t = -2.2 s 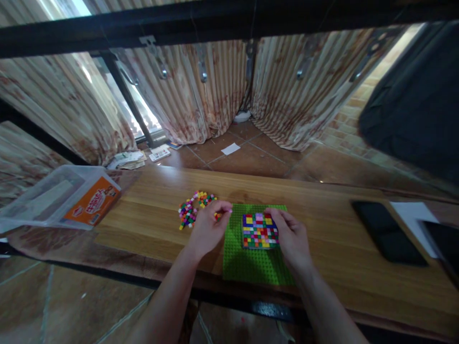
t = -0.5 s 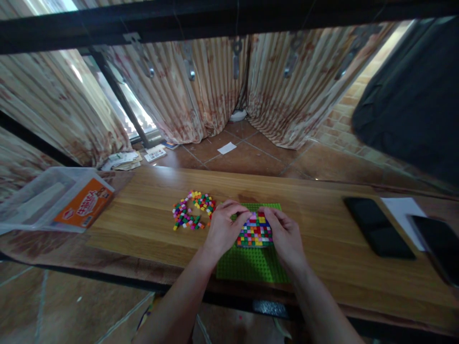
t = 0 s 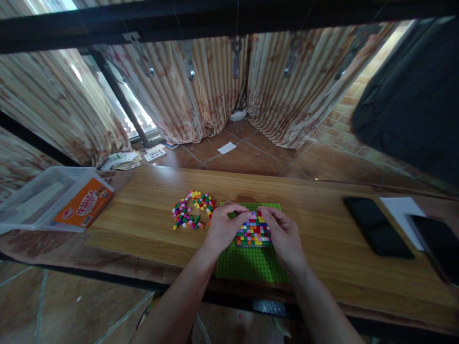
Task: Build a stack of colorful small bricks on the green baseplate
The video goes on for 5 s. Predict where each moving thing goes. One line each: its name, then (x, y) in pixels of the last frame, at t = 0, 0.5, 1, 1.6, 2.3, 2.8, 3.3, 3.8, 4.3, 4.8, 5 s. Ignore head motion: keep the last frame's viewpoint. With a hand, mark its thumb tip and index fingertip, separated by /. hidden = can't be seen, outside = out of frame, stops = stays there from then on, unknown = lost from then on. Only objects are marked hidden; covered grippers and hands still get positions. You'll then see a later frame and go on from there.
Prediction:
small pink brick: hidden hidden hidden hidden hidden (232, 216) (250, 220) (246, 218) (249, 215) (248, 214) hidden
left hand: (252, 213)/(251, 215) (247, 210)/(250, 215) (246, 212)/(252, 213) (246, 213)/(253, 215) (199, 227)/(205, 229) (229, 218)/(232, 218) (252, 219)/(251, 218) (244, 220)/(247, 225) (246, 217)/(249, 216) stops
right hand: (261, 209)/(257, 213) (250, 211)/(249, 211) (249, 210)/(248, 210) (248, 211)/(247, 214) (258, 208)/(255, 214) (263, 210)/(260, 207) (251, 219)/(249, 217) (272, 206)/(271, 203) (264, 208)/(263, 206) stops

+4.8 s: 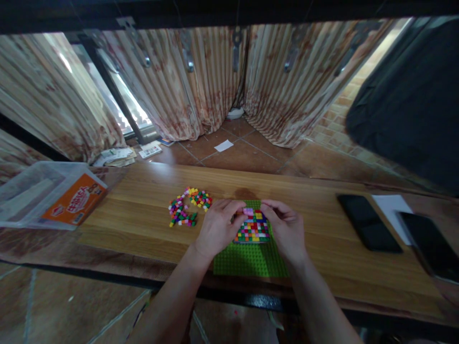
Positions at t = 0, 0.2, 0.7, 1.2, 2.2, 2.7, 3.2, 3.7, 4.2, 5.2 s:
right hand: (262, 205)/(260, 204) (262, 205)/(260, 204) (263, 206)/(262, 204) (265, 206)/(265, 203) (205, 220)/(205, 218) (188, 207)/(185, 212) (248, 201)/(247, 198) (259, 210)/(249, 200) (259, 210)/(247, 196) (265, 202)/(264, 193)

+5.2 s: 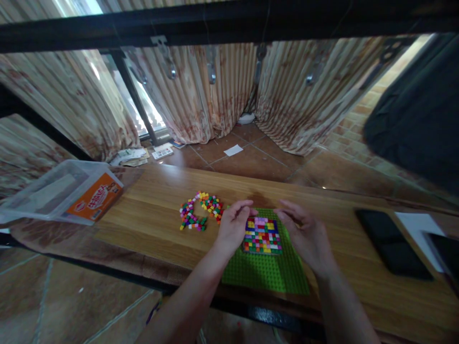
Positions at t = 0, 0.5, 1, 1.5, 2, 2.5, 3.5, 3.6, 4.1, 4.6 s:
small pink brick: hidden hidden hidden hidden hidden (217, 196) (245, 213) (248, 215) (254, 219) (255, 219)
left hand: (249, 207)/(254, 203) (256, 216)/(260, 212) (243, 211)/(246, 208) (184, 202)/(189, 198) (195, 200)/(197, 200) (216, 197)/(218, 198) (243, 214)/(247, 207) (246, 215)/(251, 209) (252, 219)/(259, 214) (251, 219)/(258, 214)
right hand: (278, 212)/(277, 202) (262, 214)/(259, 219) (263, 217)/(259, 219) (264, 217)/(260, 219) (263, 217)/(259, 220) (269, 211)/(263, 214) (273, 222)/(271, 220) (269, 224)/(268, 221) (267, 225)/(266, 222) (264, 224)/(266, 216)

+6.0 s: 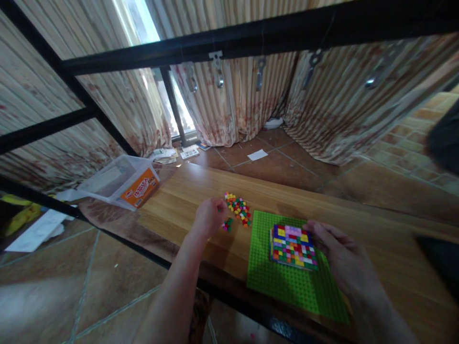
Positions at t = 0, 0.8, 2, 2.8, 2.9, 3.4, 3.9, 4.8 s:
small pink brick: hidden (270, 222) (284, 226) (286, 225) (286, 225) (286, 225) hidden hidden
left hand: (224, 210)/(227, 215) (268, 223)/(271, 226) (286, 227)/(285, 226) (286, 225)/(287, 229) (286, 225)/(287, 229) (286, 224)/(288, 230) (283, 220)/(286, 221) (231, 229)/(234, 233)
right hand: (314, 225)/(308, 225) (310, 224)/(305, 224) (302, 225)/(297, 226) (299, 225)/(293, 226) stops

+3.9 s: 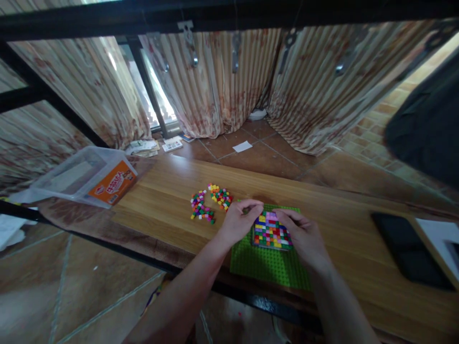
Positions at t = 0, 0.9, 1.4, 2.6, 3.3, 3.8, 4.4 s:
small pink brick: hidden hidden (255, 213) (265, 215) (265, 215) hidden hidden
left hand: (263, 207)/(266, 208) (214, 220)/(217, 223) (256, 213)/(259, 217) (262, 215)/(264, 220) (263, 217)/(265, 218) (253, 207)/(253, 212) (206, 213)/(208, 216)

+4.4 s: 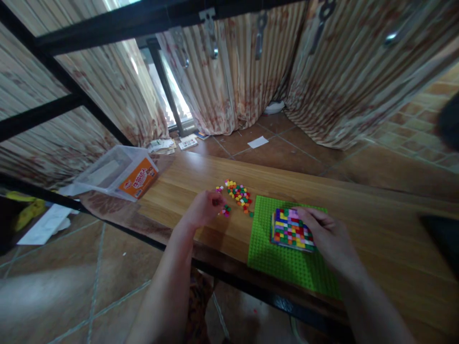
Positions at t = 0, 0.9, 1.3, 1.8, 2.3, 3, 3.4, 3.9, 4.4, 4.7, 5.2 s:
small pink brick: hidden (261, 209) (291, 213) (291, 214) (291, 214) (290, 214) hidden hidden hidden hidden hidden
left hand: (224, 208)/(226, 210) (261, 208)/(263, 210) (289, 214)/(297, 217) (290, 216)/(294, 219) (289, 215)/(294, 221) (287, 218)/(295, 218) (275, 211)/(284, 206) (277, 213)/(284, 208) (277, 213)/(284, 209) (277, 213)/(284, 209) (228, 195)/(234, 195)
right hand: (296, 210)/(290, 212) (296, 208)/(288, 211) (297, 207)/(289, 213) (297, 208)/(288, 212) (297, 207)/(288, 212) (298, 207)/(288, 211) (292, 211)/(286, 207) (284, 213)/(285, 208) (285, 211)/(285, 212) (286, 212)/(285, 211) (297, 207)/(286, 209)

